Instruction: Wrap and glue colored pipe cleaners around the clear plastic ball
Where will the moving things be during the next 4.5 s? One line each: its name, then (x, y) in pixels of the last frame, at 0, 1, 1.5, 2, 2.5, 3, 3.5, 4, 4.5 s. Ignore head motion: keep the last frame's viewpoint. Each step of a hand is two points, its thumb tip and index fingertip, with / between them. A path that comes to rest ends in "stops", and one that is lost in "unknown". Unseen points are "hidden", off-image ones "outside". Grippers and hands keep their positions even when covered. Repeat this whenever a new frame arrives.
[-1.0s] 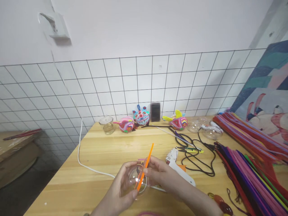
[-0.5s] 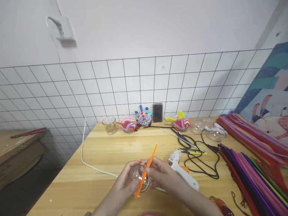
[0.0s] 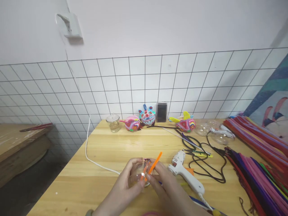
clear plastic ball: (141, 173) (140, 174) (140, 174) (144, 173) (151, 163) (158, 150) (159, 148) (158, 149) (158, 150)
orange pipe cleaner: (150, 170) (150, 172) (150, 172) (151, 169) (157, 158) (166, 147) stops
left hand: (146, 177)/(146, 163) (147, 179)/(144, 164) (146, 181)/(144, 165) (130, 160)/(134, 157) (107, 146)/(106, 148) (111, 148)/(110, 149) (119, 150)/(118, 151) (124, 154)/(123, 155) (124, 153)/(125, 152)
right hand: (147, 175)/(141, 169) (147, 176)/(139, 168) (147, 175)/(139, 167) (148, 167)/(145, 168) (156, 153)/(154, 157) (164, 147)/(161, 147) (167, 145)/(164, 146) (166, 146)/(163, 146) (165, 147)/(162, 146)

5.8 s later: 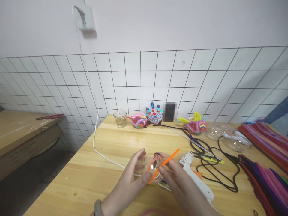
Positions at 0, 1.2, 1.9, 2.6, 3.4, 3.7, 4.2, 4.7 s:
clear plastic ball: (152, 169) (148, 170) (149, 171) (148, 172) (146, 172) (146, 172) (146, 167) (147, 169)
orange pipe cleaner: (161, 166) (161, 168) (160, 166) (158, 171) (157, 173) (156, 173) (154, 177) (160, 180)
left hand: (149, 171)/(144, 150) (151, 177)/(148, 151) (154, 180)/(148, 152) (154, 177)/(149, 156) (155, 177)/(151, 158) (153, 178)/(150, 157) (146, 181)/(147, 155) (144, 184)/(149, 159)
right hand: (158, 167)/(153, 158) (156, 169)/(151, 161) (157, 163)/(153, 164) (156, 174)/(150, 162) (155, 178)/(149, 162) (156, 178)/(151, 161) (163, 175)/(160, 163) (171, 173)/(167, 172)

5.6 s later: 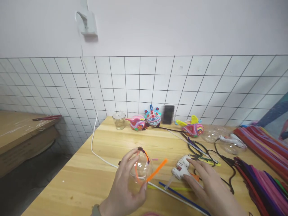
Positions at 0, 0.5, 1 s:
clear plastic ball: (141, 167) (149, 175) (148, 175)
orange pipe cleaner: (152, 176) (163, 198) (166, 199)
left hand: (140, 179)/(140, 157) (147, 190)/(153, 164) (146, 187)/(151, 163)

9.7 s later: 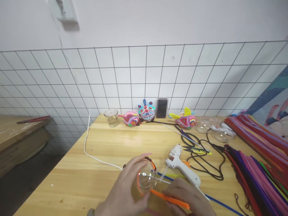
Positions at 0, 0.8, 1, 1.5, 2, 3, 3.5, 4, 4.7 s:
clear plastic ball: (146, 177) (150, 186) (150, 187) (151, 188) (151, 189) (151, 190) (151, 190) (152, 191) (149, 190)
orange pipe cleaner: (162, 196) (160, 194) (160, 195) (161, 193) (161, 190) (160, 190) (159, 190) (160, 189) (160, 187)
left hand: (145, 190)/(149, 163) (147, 202)/(155, 171) (147, 203)/(155, 172) (148, 206)/(156, 173) (150, 204)/(156, 173) (154, 204)/(155, 173) (156, 209)/(156, 175) (154, 204)/(159, 175) (156, 197)/(156, 179)
right hand: (165, 202)/(164, 197) (165, 187)/(163, 191) (164, 188)/(163, 192) (163, 187)/(163, 192) (161, 185)/(161, 189) (161, 183)/(160, 191) (161, 185)/(160, 191) (160, 184)/(162, 193) (156, 189)/(155, 192)

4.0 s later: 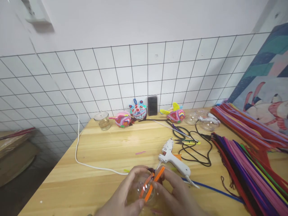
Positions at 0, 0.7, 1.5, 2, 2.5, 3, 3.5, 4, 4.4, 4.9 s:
clear plastic ball: (145, 189) (142, 189) (143, 191) (142, 187) (142, 182) (142, 182) (142, 184) (141, 183) (144, 188) (145, 212)
orange pipe cleaner: (152, 186) (153, 183) (149, 191) (152, 185) (153, 187) (152, 188) (152, 188) (149, 189) (148, 189) (140, 195)
left hand: (146, 202)/(150, 172) (148, 194)/(148, 177) (145, 191)/(148, 173) (151, 205)/(148, 169) (151, 203)/(143, 159) (149, 195)/(143, 161) (148, 194)/(142, 161) (147, 195)/(140, 159) (145, 205)/(142, 160) (135, 215)/(152, 173)
right hand: (153, 181)/(155, 189) (150, 186)/(149, 189) (148, 188)/(149, 192) (150, 186)/(150, 189) (153, 187)/(147, 178) (154, 188)/(145, 179) (154, 188)/(146, 179) (152, 197)/(147, 185) (158, 185)/(153, 171) (155, 186)/(156, 195)

